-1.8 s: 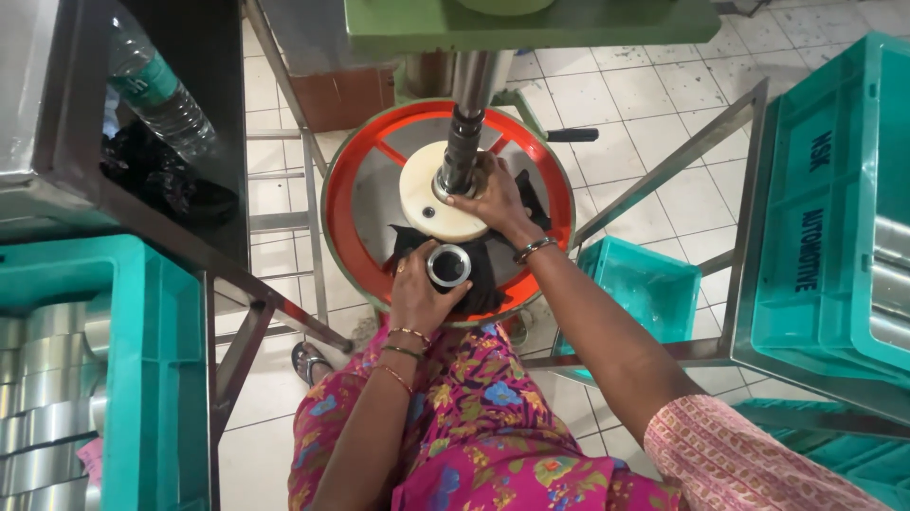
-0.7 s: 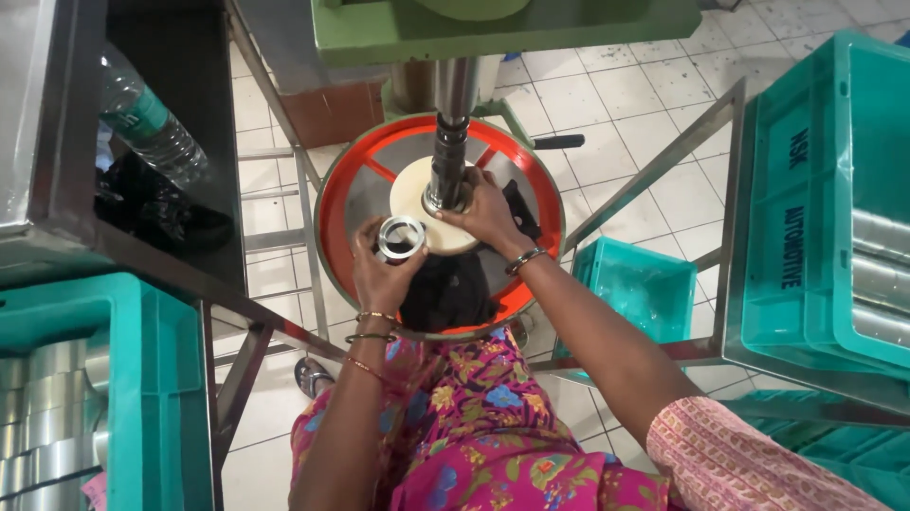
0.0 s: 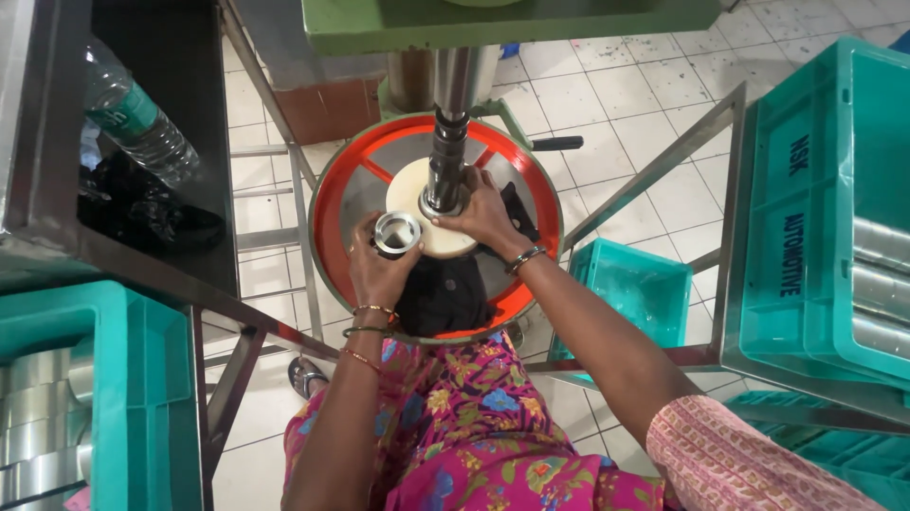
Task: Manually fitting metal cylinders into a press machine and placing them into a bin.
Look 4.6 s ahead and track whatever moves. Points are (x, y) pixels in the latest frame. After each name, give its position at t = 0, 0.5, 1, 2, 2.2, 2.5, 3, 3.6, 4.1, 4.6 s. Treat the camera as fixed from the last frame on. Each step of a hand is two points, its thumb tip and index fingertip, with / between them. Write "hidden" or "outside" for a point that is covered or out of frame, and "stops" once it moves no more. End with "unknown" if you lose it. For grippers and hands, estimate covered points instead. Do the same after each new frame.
short silver metal cylinder: (441, 203) (446, 205) (501, 205) (846, 117) (847, 140) (805, 171) hidden hidden hidden hidden
short silver metal cylinder: (397, 234) (402, 217) (441, 202) (446, 190) (446, 190) (446, 190) (446, 190) (436, 194) stops
left hand: (422, 244)/(376, 214) (423, 232)/(386, 194) (458, 218)/(425, 172) (382, 276)/(350, 253) (383, 282)/(357, 257) (386, 280)/(364, 258) (388, 322)/(368, 294) outside outside outside
right hand: (435, 223)/(453, 170) (442, 222)/(456, 168) (489, 216)/(518, 173) (853, 135)/(860, 114) (881, 129)/(870, 131) (825, 178)/(819, 174) (688, 166)/(685, 159) (436, 213)/(440, 173) (435, 219)/(443, 166) (436, 221)/(447, 170)

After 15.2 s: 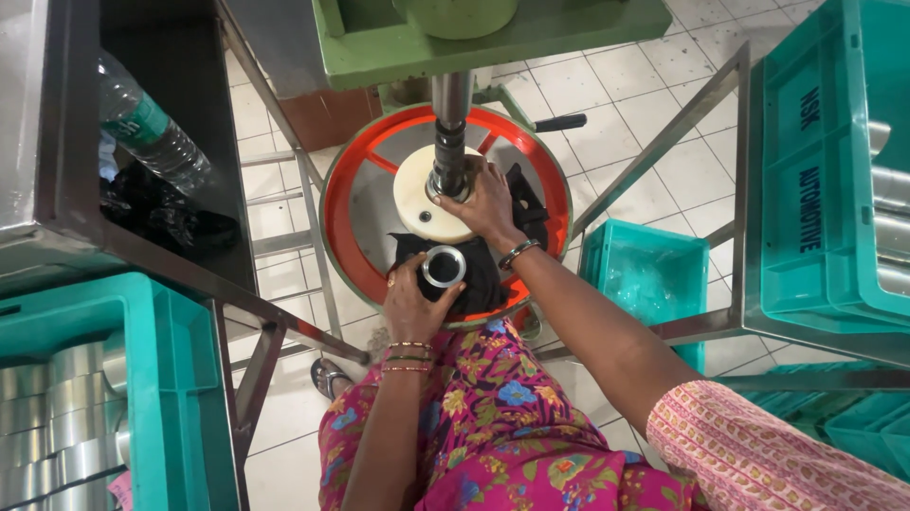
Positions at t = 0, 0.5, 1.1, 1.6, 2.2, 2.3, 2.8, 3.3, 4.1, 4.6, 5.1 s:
short silver metal cylinder: (446, 189) (448, 188) (448, 188) (448, 188) (444, 192) (445, 191) (450, 190) (454, 191) (500, 181) (547, 148) outside
short silver metal cylinder: (442, 267) (443, 267) (443, 267) (443, 267) (421, 263) (414, 260) (402, 227) (410, 208) (455, 193) (457, 180) (457, 180)
left hand: (462, 284)/(422, 255) (462, 284)/(420, 253) (467, 282)/(423, 249) (467, 283)/(423, 250) (445, 271)/(397, 245) (438, 267)/(390, 243) (426, 237)/(377, 210) (431, 223)/(395, 186) (470, 210)/(440, 157) (437, 236)/(385, 201) (357, 291)/(334, 278)
right hand: (436, 201)/(462, 160) (436, 201)/(459, 160) (436, 204)/(457, 163) (436, 203)/(459, 162) (434, 207)/(451, 170) (435, 206)/(448, 177) (445, 214)/(463, 154) (455, 209)/(462, 160) (511, 185)/(518, 171) (571, 152)/(555, 149) outside

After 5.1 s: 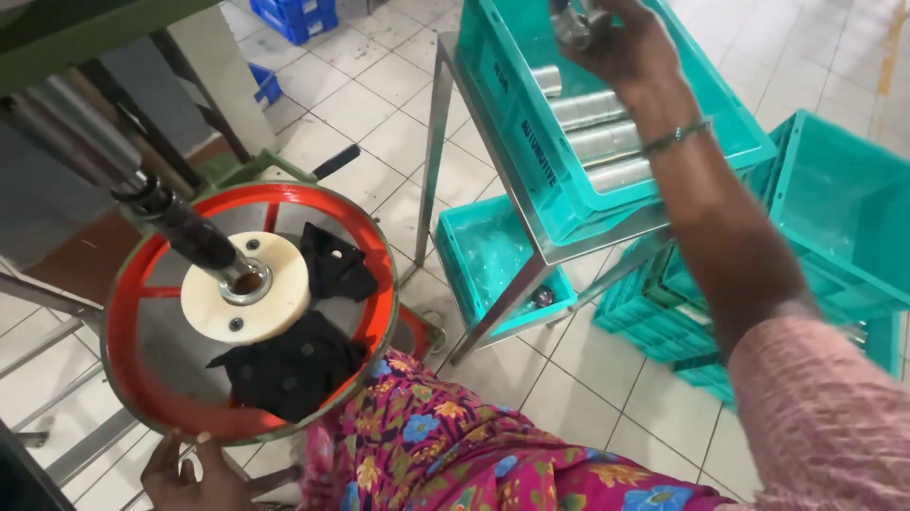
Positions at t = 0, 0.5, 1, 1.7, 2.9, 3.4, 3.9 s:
short silver metal cylinder: (579, 24) (590, 73) hidden hidden hidden hidden hidden
left hand: (211, 442)/(176, 445) (204, 443)/(181, 445) (266, 366)/(248, 359) (274, 372)/(257, 366) stops
right hand: outside/(592, 2) (609, 80)/(597, 68) (563, 22)/(541, 33) (259, 302)/(229, 250) stops

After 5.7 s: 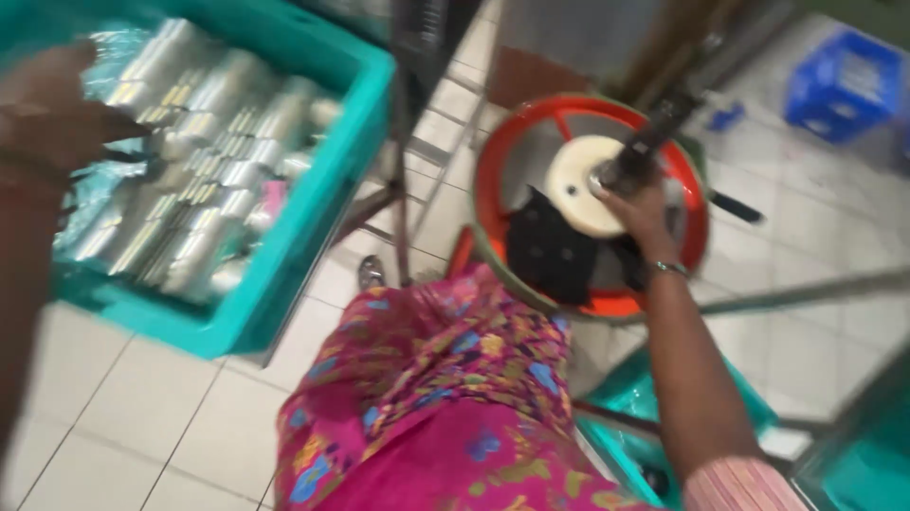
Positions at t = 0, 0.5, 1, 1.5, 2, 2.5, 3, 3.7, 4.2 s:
short silver metal cylinder: (610, 180) (594, 187) stops
short silver metal cylinder: hidden hidden (235, 234) (388, 235) (544, 241) stops
right hand: (597, 193)/(621, 161) (586, 200)/(623, 165) (584, 199)/(628, 165) (583, 200)/(630, 167) (581, 204)/(614, 178) (579, 203)/(628, 170) (583, 192)/(620, 174) stops

